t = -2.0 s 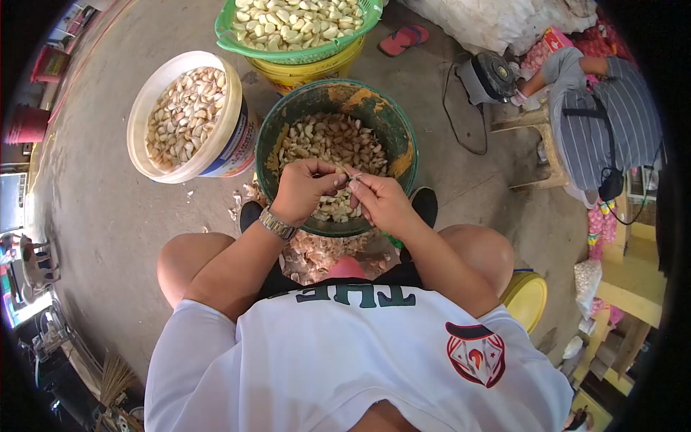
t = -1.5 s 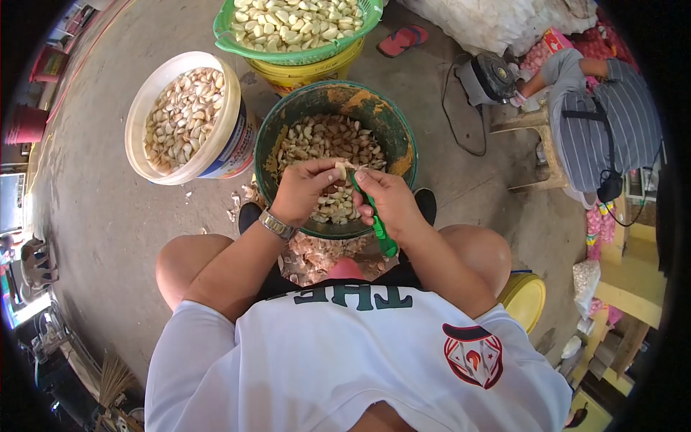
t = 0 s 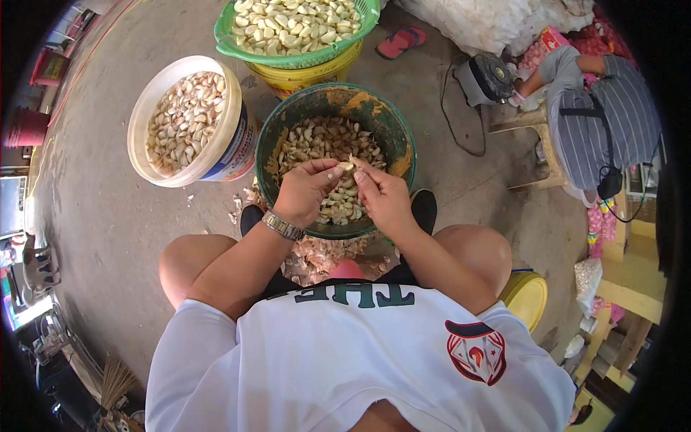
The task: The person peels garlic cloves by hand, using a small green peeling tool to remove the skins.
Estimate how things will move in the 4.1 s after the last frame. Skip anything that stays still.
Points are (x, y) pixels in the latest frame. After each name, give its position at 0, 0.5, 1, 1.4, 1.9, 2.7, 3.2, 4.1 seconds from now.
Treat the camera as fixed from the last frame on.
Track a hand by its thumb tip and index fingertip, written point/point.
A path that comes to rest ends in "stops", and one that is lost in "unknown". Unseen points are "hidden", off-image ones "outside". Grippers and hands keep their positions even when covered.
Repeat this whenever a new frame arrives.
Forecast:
green peeling knife: hidden (377, 232) (388, 202) hidden hidden (361, 240) (387, 243) (379, 225)
garlic clove: (345, 166) (343, 170) (338, 166) (306, 46) hidden hidden hidden hidden
garlic clove: hidden hidden hidden hidden hidden (354, 169) (344, 196) (344, 180)
left hand: (334, 171)/(335, 162) (338, 173)/(340, 161) (334, 167)/(346, 156) (314, 48)/(304, 35) (335, 170)/(333, 171) (351, 174)/(349, 170) (341, 199)/(337, 197) (345, 184)/(344, 179)
right hand: (357, 177)/(354, 167) (356, 179)/(346, 173) (393, 153)/(377, 160) (336, 245)/(335, 251) (356, 267)/(361, 260) (360, 255)/(368, 249) (359, 202)/(349, 203) (362, 183)/(351, 185)

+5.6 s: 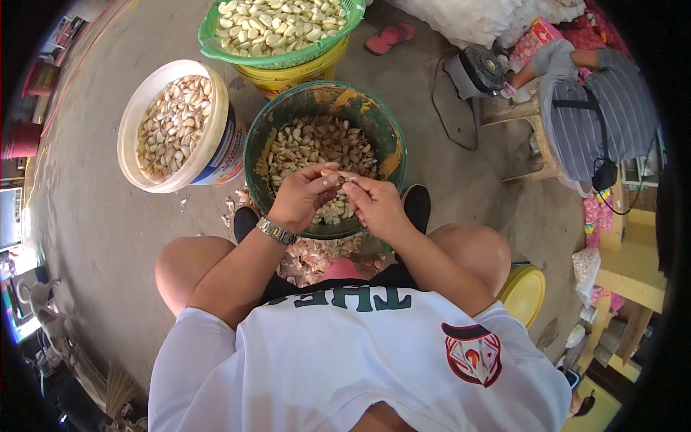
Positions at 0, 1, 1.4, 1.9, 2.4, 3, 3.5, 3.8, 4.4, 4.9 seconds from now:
green peeling knife: hidden (383, 206) (386, 224) (389, 245) (374, 228) (356, 208) (347, 266) (352, 263) (354, 248) (367, 230)
garlic clove: (334, 174) (324, 167) (330, 171) (335, 179) (323, 173) (333, 189) hidden hidden hidden hidden
left hand: (331, 178)/(335, 167) (317, 166)/(325, 155) (323, 171)/(333, 159) (326, 179)/(338, 169) (313, 170)/(325, 160) (327, 185)/(333, 178) (325, 90)/(318, 83) (361, 105)/(362, 100) (317, 168)/(315, 168) (315, 179)/(317, 176)
right hand: (348, 186)/(341, 188) (379, 165)/(360, 158) (339, 237)/(330, 224) (347, 199)/(349, 173) (334, 234)/(322, 223) (343, 213)/(342, 201) (356, 271)/(354, 267) (355, 271)/(351, 260) (352, 258)/(345, 247) (352, 192)/(337, 196)

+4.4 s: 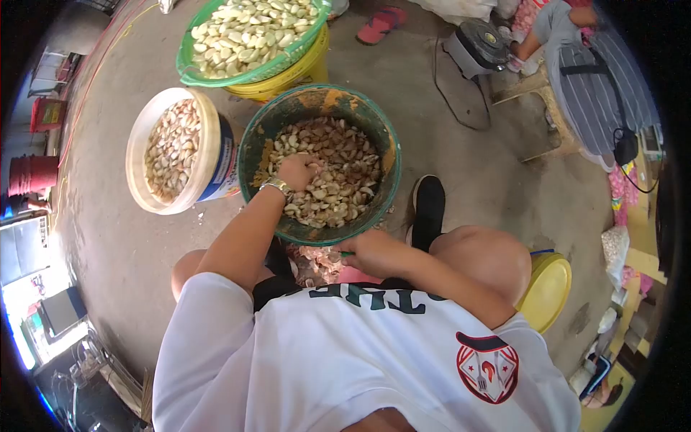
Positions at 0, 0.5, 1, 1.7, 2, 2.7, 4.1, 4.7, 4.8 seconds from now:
green peeling knife: (349, 254) (353, 237) (369, 244) (370, 250) (366, 245) (365, 246) (358, 241) (356, 236) (356, 233)
left hand: (314, 173)/(313, 172) (297, 190)/(301, 186) (299, 186)/(302, 181) (314, 195)/(312, 193) (318, 196)/(316, 193) (306, 187)/(313, 179) (318, 194)/(316, 185) stops
right hand: (346, 265)/(341, 253) (331, 201)/(321, 205) (335, 191)/(331, 185) (326, 205)/(320, 193) (330, 199)/(324, 195) (331, 199)/(324, 185) (334, 195)/(323, 199) (334, 195)/(324, 190) (339, 188)/(324, 191)

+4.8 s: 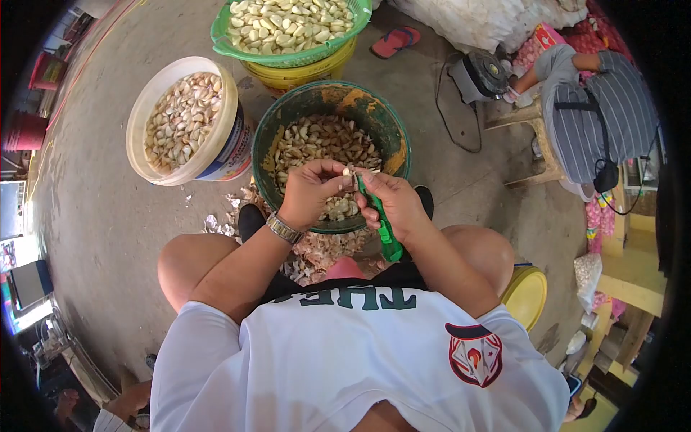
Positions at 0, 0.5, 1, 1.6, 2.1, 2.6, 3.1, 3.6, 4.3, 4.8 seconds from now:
green peeling knife: (378, 217) (382, 229) (384, 228) (384, 226) (384, 225) (398, 243) (392, 236) (386, 229) (393, 241) (393, 239)
left hand: (347, 178)/(345, 172) (340, 174)/(342, 167) (338, 172)/(338, 166) (340, 176)/(333, 169) (340, 174)/(336, 169) (343, 181)/(338, 175) (335, 173)/(332, 171) (339, 177)/(334, 174) (333, 168)/(333, 168) (336, 171)/(336, 174)
right hand: (370, 173)/(350, 175) (365, 178)/(353, 170) (364, 180)/(354, 168) (353, 191)/(350, 170) (363, 177)/(350, 170) (353, 188)/(348, 171) (352, 195)/(346, 172) (355, 190)/(344, 177) (356, 189)/(349, 172) (352, 195)/(349, 175)

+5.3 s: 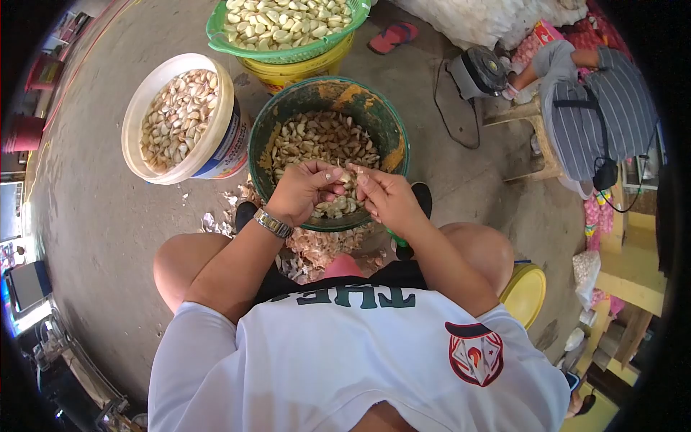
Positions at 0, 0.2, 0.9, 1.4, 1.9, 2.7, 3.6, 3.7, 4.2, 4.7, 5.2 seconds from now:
green peeling knife: (393, 235) hidden hidden hidden (380, 217) (387, 225) (397, 216) (392, 221) (386, 235) (382, 243) (379, 250)
garlic clove: (344, 176) (344, 179) (345, 174) (344, 180) (343, 174) (336, 168) (349, 193) (351, 194) (338, 203) (280, 227) (303, 132)
left hand: (337, 170)/(340, 174) (336, 171)/(339, 173) (340, 173)/(342, 168) (344, 178)/(338, 174) (342, 175)/(340, 168) (333, 170)/(342, 159) (347, 191)/(356, 185) (348, 192)/(357, 186) (338, 198)/(346, 195) (281, 229)/(287, 212) (308, 138)/(302, 127)
right hand: (360, 180)/(351, 175) (353, 186)/(347, 170) (352, 187)/(349, 169) (352, 186)/(348, 166) (364, 176)/(364, 198) (370, 169)/(356, 167) (378, 186)/(376, 182) (367, 198)/(369, 193) (360, 233)/(364, 227) (360, 258)/(347, 246) (357, 281)/(357, 278)

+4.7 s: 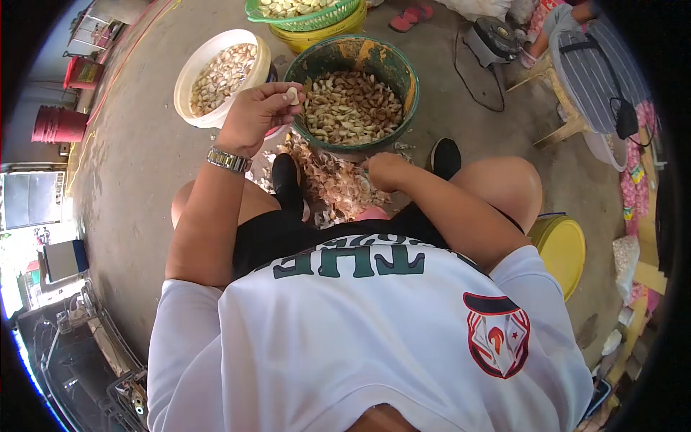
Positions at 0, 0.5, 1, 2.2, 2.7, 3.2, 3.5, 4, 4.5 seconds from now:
green peeling knife: (395, 147) (395, 161) (395, 173) (398, 165) (416, 144) (389, 116) (397, 125) (388, 109) (394, 114)
garlic clove: (293, 96) (313, 45) hidden hidden hidden hidden hidden hidden hidden
left hand: (291, 92)/(299, 89) (316, 45)/(313, 44) (381, 143)/(386, 151) (351, 114)/(345, 114) (351, 85)/(357, 84) (353, 80)/(356, 81) (355, 78)/(354, 82) (355, 82)/(359, 83) (355, 81)/(357, 77)
right hand: (380, 179)/(369, 171) (375, 196)/(377, 196) (376, 166)/(380, 172) (379, 169)/(372, 166) (373, 92)/(373, 105) (369, 84)/(360, 93) (365, 87)/(358, 92) (376, 79)/(366, 85) (381, 77)/(375, 78)

